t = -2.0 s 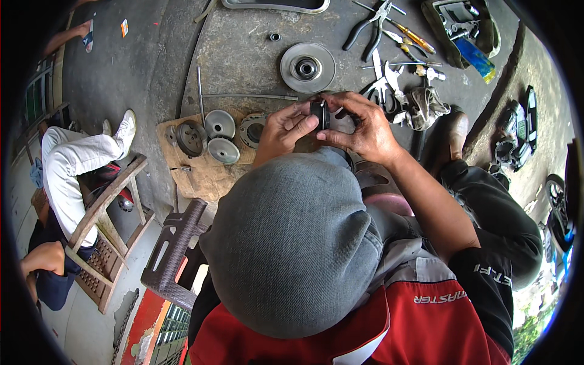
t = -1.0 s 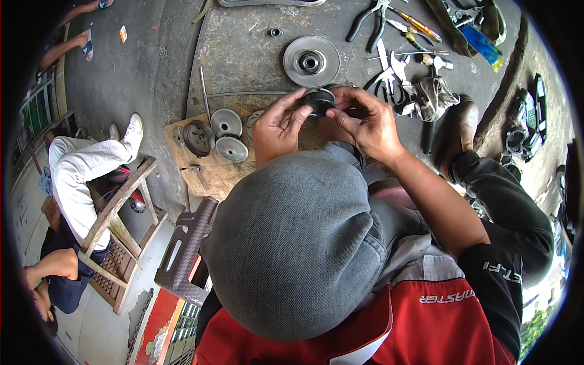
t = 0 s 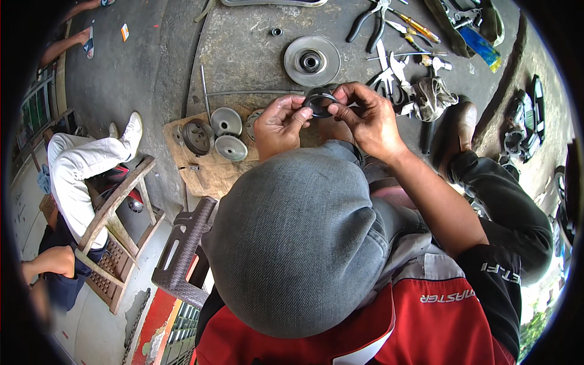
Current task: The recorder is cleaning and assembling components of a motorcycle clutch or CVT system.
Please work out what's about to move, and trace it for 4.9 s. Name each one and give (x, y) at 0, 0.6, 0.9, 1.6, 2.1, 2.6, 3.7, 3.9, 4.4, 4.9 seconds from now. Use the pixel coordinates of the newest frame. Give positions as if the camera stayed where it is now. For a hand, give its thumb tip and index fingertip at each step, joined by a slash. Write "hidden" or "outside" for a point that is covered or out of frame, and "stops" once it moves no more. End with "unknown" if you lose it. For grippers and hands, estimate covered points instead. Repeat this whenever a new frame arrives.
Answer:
black spring seat collar: (320, 104) (294, 70) (300, 60) (304, 61) (306, 63) stops
round metal clutch plate with holes: (255, 123) (255, 123) (255, 123) (255, 123) (255, 123) (255, 123) (255, 123) (255, 123) (255, 123) (258, 139)
dirty grey rag: (434, 98) (434, 98) (434, 98) (434, 98) (434, 98) (434, 98) (320, 102) (231, 166) (222, 165) (219, 174)
black-handled screwdriver: hidden (348, 106) (364, 93) (363, 91) (359, 94) (362, 85) (366, 98) (366, 100) (380, 105) (413, 21)
left hand: (307, 108)/(303, 99) (302, 84)/(288, 51) (300, 75)/(311, 44) (299, 75)/(315, 50) (303, 74)/(316, 51) (307, 73)/(317, 49) (300, 115)/(292, 93) (242, 157)/(227, 157) (270, 145)/(253, 138) (291, 134)/(272, 126)
right hand: (332, 110)/(338, 100) (333, 105)/(334, 95) (357, 94)/(356, 86) (360, 94)/(359, 86) (355, 97)/(356, 90) (354, 88)/(353, 82) (367, 82)/(368, 54) (385, 126)/(399, 110) (379, 123)/(385, 112) (393, 76)/(413, 67)

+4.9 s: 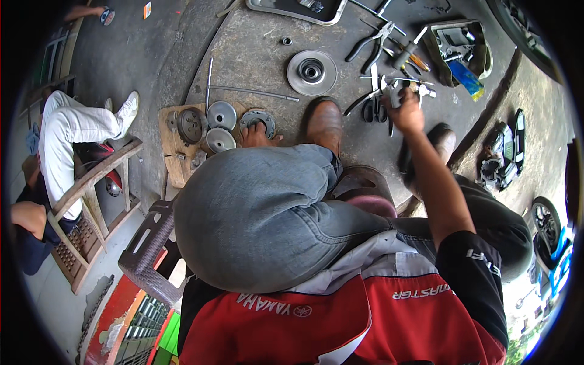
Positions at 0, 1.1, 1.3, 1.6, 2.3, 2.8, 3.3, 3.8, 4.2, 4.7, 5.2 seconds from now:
round metal clutch plate with holes: (257, 123) (190, 93) (186, 49) (324, 7) (310, 66) (312, 65) (336, 59) (324, 63) (325, 69) (327, 74) (325, 76)
black-handled screwdriver: (408, 51) (389, 45) stops
left hand: (279, 140)/(263, 129) (162, 82)/(171, 66) (122, 47)/(159, 24) outside (289, 69)/(288, 72) (287, 77)/(289, 77) (292, 70)/(298, 70) (310, 43)/(317, 52) (314, 45)/(308, 66) (312, 44)/(315, 53) (328, 50)/(303, 66)

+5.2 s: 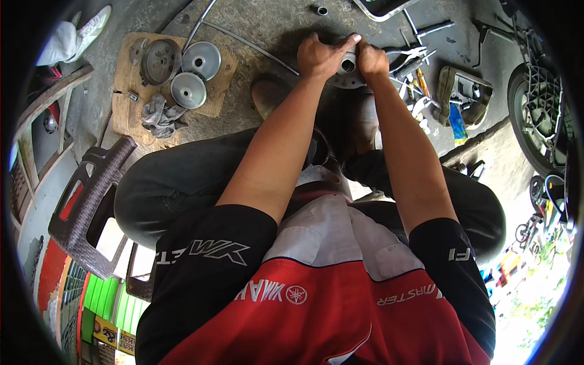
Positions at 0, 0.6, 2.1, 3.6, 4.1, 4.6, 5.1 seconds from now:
round metal clutch plate with holes: (347, 67) (348, 66) (333, 73) (333, 73) (342, 73) stops
left hand: (359, 41)/(316, 40) (356, 43)/(321, 42) (339, 39)/(310, 46) (346, 30)/(329, 43) (347, 26)/(333, 41) (347, 36)/(334, 38) (350, 33)/(337, 39)
right hand: (358, 44)/(355, 39) (355, 39)/(366, 49) (342, 41)/(348, 43) (462, 81)/(462, 92) (333, 79)/(347, 66) stops

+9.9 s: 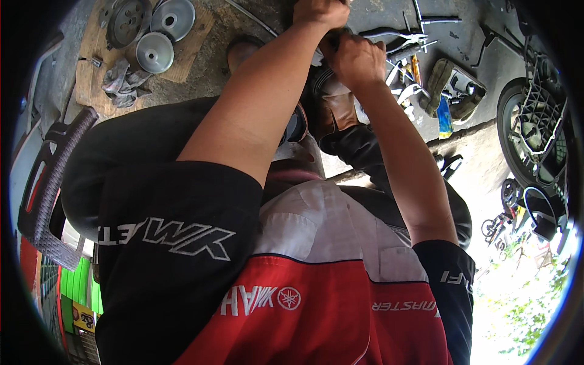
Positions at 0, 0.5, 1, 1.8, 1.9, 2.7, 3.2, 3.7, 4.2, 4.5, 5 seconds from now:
dirty grey rag: (124, 83) (124, 83) (124, 83) (197, 4) (324, 37) (318, 50) (296, 39) hidden hidden hidden hidden
cordless impact wrench: hidden hidden hidden hidden hidden hidden hidden (449, 245) (420, 161) (415, 157) (420, 157)
left hand: (343, 7)/(330, 8) outside/(330, 10) (344, 8)/(333, 8) (193, 2)/outside (316, 33)/(317, 20) (274, 17)/(281, 6) (302, 3)/(304, 12) (160, 20)/(136, 20) unknown
right hand: (322, 52)/(343, 45) (319, 45)/(342, 32) (328, 42)/(343, 43) (354, 3)/outside (314, 20)/(319, 1) (315, 60)/(332, 54) (299, 65)/(303, 41) (517, 237)/(528, 230) (422, 176)/(426, 172) (414, 167)/(421, 156) (416, 167)/(426, 162)

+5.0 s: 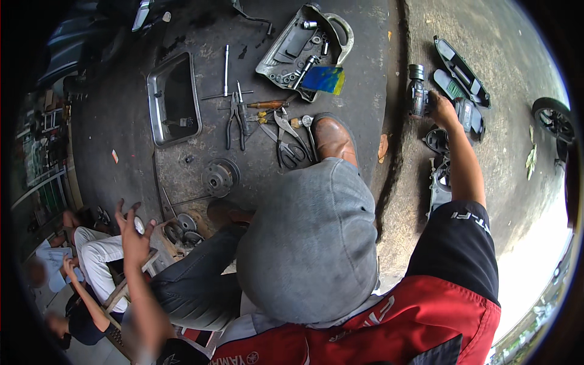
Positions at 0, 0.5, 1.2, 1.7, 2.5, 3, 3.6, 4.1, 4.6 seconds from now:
round metal clutch plate with holes: (217, 179) (217, 179) (217, 179) (217, 179) (232, 183) (208, 177) (208, 171) stops
steel driven pulley with spring: (222, 176) (222, 176) (222, 176) (222, 176) (227, 171) (202, 163) stops
cordless impact wrench: (427, 99) (293, 108) (263, 173) (244, 163) (283, 178) (257, 184) (252, 190) stops
left hand: (149, 223)/(136, 205) (217, 100)/(251, 92) (224, 168)/(243, 164) (220, 173)/(240, 170) (230, 178)/(219, 163) (207, 178)/(199, 152) (198, 157)/(192, 155) stops
right hand: (431, 112)/(429, 95) (336, 112)/(295, 78) (240, 186)/(253, 174) (235, 183)/(227, 171) (278, 193)/(264, 181) (257, 190)/(248, 179) (250, 194)/(247, 187) stops

